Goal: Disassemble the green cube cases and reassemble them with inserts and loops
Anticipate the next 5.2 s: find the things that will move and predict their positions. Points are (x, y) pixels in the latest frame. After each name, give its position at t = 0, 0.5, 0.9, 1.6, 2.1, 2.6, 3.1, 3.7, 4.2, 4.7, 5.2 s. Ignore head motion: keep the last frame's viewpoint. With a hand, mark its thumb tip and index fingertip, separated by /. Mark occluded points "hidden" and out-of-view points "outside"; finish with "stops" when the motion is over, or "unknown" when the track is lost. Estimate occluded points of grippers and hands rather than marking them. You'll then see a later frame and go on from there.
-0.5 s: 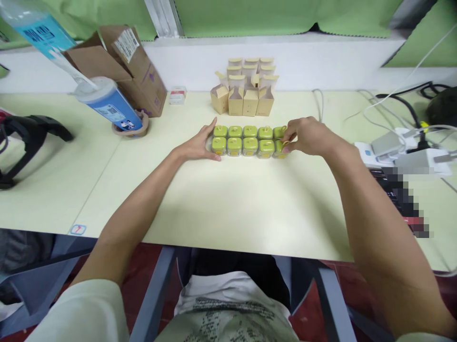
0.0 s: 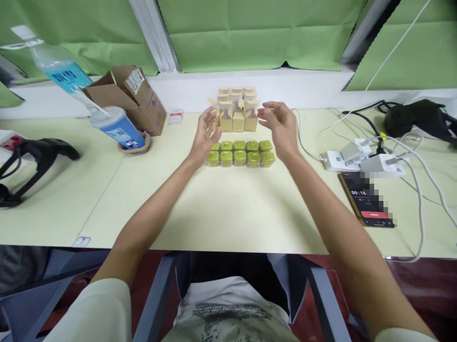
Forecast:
left hand: (220, 129)/(209, 101) (230, 119)/(232, 118) (226, 120)/(233, 120) (250, 161)/(246, 121) (243, 161)/(246, 122) (242, 162)/(248, 127) (227, 163)/(236, 138) (210, 160)/(223, 132) (213, 161)/(222, 135) (212, 122)/(224, 133) (217, 125)/(228, 145)
right hand: (248, 116)/(259, 97) (244, 122)/(246, 111) (239, 123)/(252, 112) (238, 123)/(240, 116) (254, 159)/(245, 138) (261, 156)/(256, 133) (267, 160)/(262, 145) (270, 164)/(262, 147) (271, 164)/(260, 148) (268, 119)/(253, 139) (265, 123)/(252, 146)

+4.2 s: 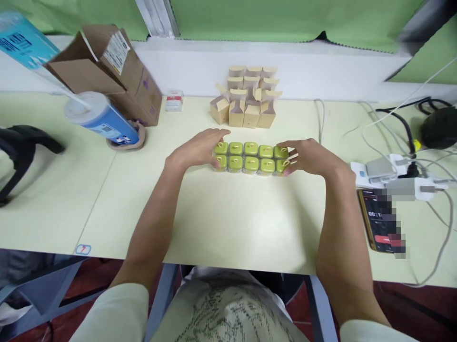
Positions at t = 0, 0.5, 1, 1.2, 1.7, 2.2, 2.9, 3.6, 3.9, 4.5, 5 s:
green case lid with loop: (283, 166) (282, 167) (283, 171) (284, 178) (287, 187) (287, 187) (287, 189) (280, 168) (285, 169) (282, 168) (283, 166)
green case lid with loop: (281, 152) (281, 153) (280, 156) (282, 162) (283, 172) (284, 173) (286, 175) (282, 156) stops
green case lid with loop: (221, 161) (218, 162) (219, 166) (220, 171) (219, 184) (219, 183) (219, 188) (224, 163) (225, 165) (224, 163) (224, 160)
green case lid with loop: (221, 148) (220, 148) (222, 152) (222, 157) (224, 170) (221, 166) (221, 175) (225, 151) (222, 153) (224, 153) (225, 147)
green case lid with loop: (236, 162) (236, 162) (234, 165) (235, 170) (235, 184) (235, 184) (235, 184) (239, 164) (240, 166) (238, 164) (237, 159)
green case lid with loop: (236, 148) (236, 148) (236, 151) (236, 155) (238, 169) (238, 168) (237, 174) (238, 153) (238, 153) (238, 153) (238, 148)
green case lid with loop: (251, 163) (251, 163) (251, 167) (251, 172) (252, 184) (252, 185) (252, 185) (252, 174) (252, 178) (252, 179) (252, 163)
green case lid with loop: (251, 149) (251, 149) (251, 151) (253, 153) (253, 156) (251, 156) (253, 174) (253, 153) stops
green case lid with loop: (267, 165) (267, 165) (266, 168) (268, 174) (270, 185) (270, 186) (270, 186) (266, 165) (266, 164) (266, 168) (268, 161)
green case lid with loop: (266, 151) (266, 151) (266, 154) (268, 160) (266, 170) (267, 172) (267, 172) (269, 153) (269, 153) (269, 153) (268, 149)
clear case base: (221, 169) (218, 170) (219, 173) (219, 178) (218, 190) (219, 192) (219, 194) hidden hidden hidden hidden
clear case base: (236, 170) (236, 170) (234, 172) (235, 177) (235, 191) (235, 192) (236, 194) hidden hidden hidden hidden
clear case base: (251, 171) (251, 171) (251, 174) (251, 181) (252, 193) (252, 194) (252, 195) (251, 184) (251, 187) (251, 187) (252, 172)
clear case base: (267, 173) (267, 173) (265, 176) (267, 183) (268, 193) (269, 194) (269, 195) hidden hidden hidden hidden
clear case base: hidden (282, 175) (281, 179) (282, 185) (285, 196) (286, 197) (286, 198) hidden hidden hidden hidden
left hand: (219, 166)/(230, 134) (221, 123)/(233, 132) (226, 127)/(237, 147) (228, 135)/(238, 152) (231, 147)/(237, 163) (234, 163)/(237, 162) (229, 205)/(220, 151) (240, 176)/(219, 136) (243, 183)/(235, 146) (248, 180)/(241, 146) (238, 174)/(224, 131)
right hand: (284, 173)/(273, 151) (291, 124)/(266, 141) (287, 130)/(265, 150) (287, 138)/(266, 156) (285, 151)/(266, 166) (251, 163)/(243, 154) (280, 210)/(289, 149) (261, 181)/(289, 135) (266, 175)/(284, 140) (259, 178)/(257, 165) (252, 169)/(251, 155)

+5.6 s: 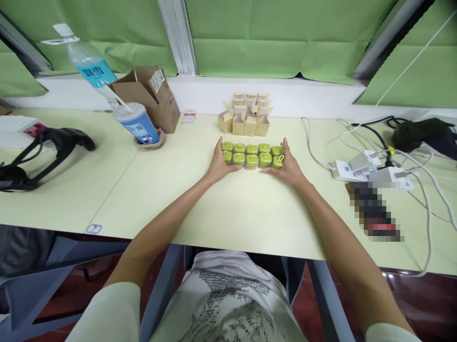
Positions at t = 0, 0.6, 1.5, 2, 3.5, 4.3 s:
right hand: (260, 169)/(283, 136) (260, 165)/(278, 139) (261, 170)/(258, 140) (261, 175)/(259, 137) (264, 171)/(265, 145) (250, 170)/(267, 143)

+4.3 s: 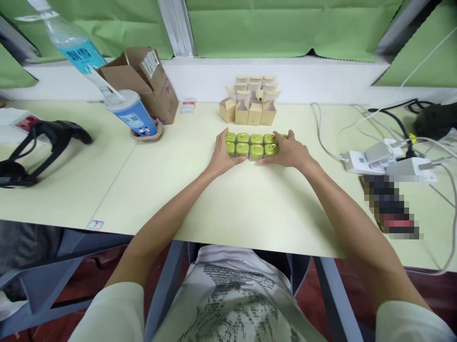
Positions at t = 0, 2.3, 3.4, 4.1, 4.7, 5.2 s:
green case lid with loop: (231, 148) (224, 151) (224, 154) (223, 192) stops
green case lid with loop: (231, 138) (228, 140) (224, 133) (223, 177) stops
green case lid with loop: (243, 148) (240, 150) (240, 150) (240, 150) (240, 149) (238, 164)
green case lid with loop: (243, 138) (240, 140) hidden hidden (239, 137) (235, 149)

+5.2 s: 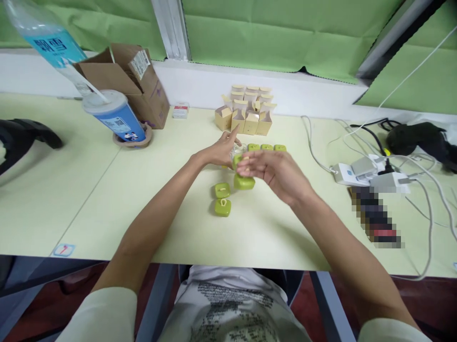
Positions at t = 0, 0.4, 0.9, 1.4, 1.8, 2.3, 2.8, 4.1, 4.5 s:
green case lid with loop: (244, 181) (241, 219) stops
green case lid with loop: (239, 163) (240, 199) stops
green case lid with loop: (253, 161) (253, 161) (256, 158) (260, 156) (260, 210) (259, 203) stops
green case lid with loop: (253, 147) (253, 147) (251, 146) (260, 139) (256, 193) (252, 187) stops
left hand: (238, 171)/(244, 127) (245, 171)/(249, 112) (248, 173)/(258, 121) (250, 172)/(257, 119) (250, 171)/(261, 130) (265, 174)/(274, 119) (266, 168)/(275, 119) (270, 173)/(273, 120) (268, 172)/(270, 119)
right hand: (248, 160)/(245, 157) (256, 173)/(249, 162) (254, 145)/(251, 141) (264, 128)/(267, 130) (262, 196)/(257, 194) (283, 148)/(282, 139) (268, 148)/(265, 143) (270, 147)/(270, 145) (269, 144)/(272, 145)

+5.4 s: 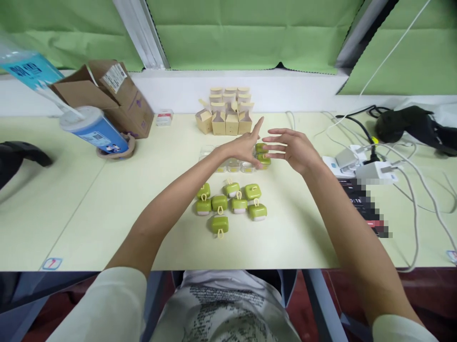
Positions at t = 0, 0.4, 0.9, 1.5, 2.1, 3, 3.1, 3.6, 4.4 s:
green case lid with loop: (264, 160) (265, 160) (288, 162) (275, 224) stops
green case lid with loop: (261, 149) (269, 147) (284, 144) (269, 203) stops
right hand: (273, 142)/(271, 133) (265, 145)/(265, 142) (294, 131)/(290, 145) (280, 157)/(272, 154) (252, 158)/(252, 156) (253, 155)/(251, 154) (253, 155)/(251, 153) (268, 156)/(260, 153) (266, 150)/(261, 146)

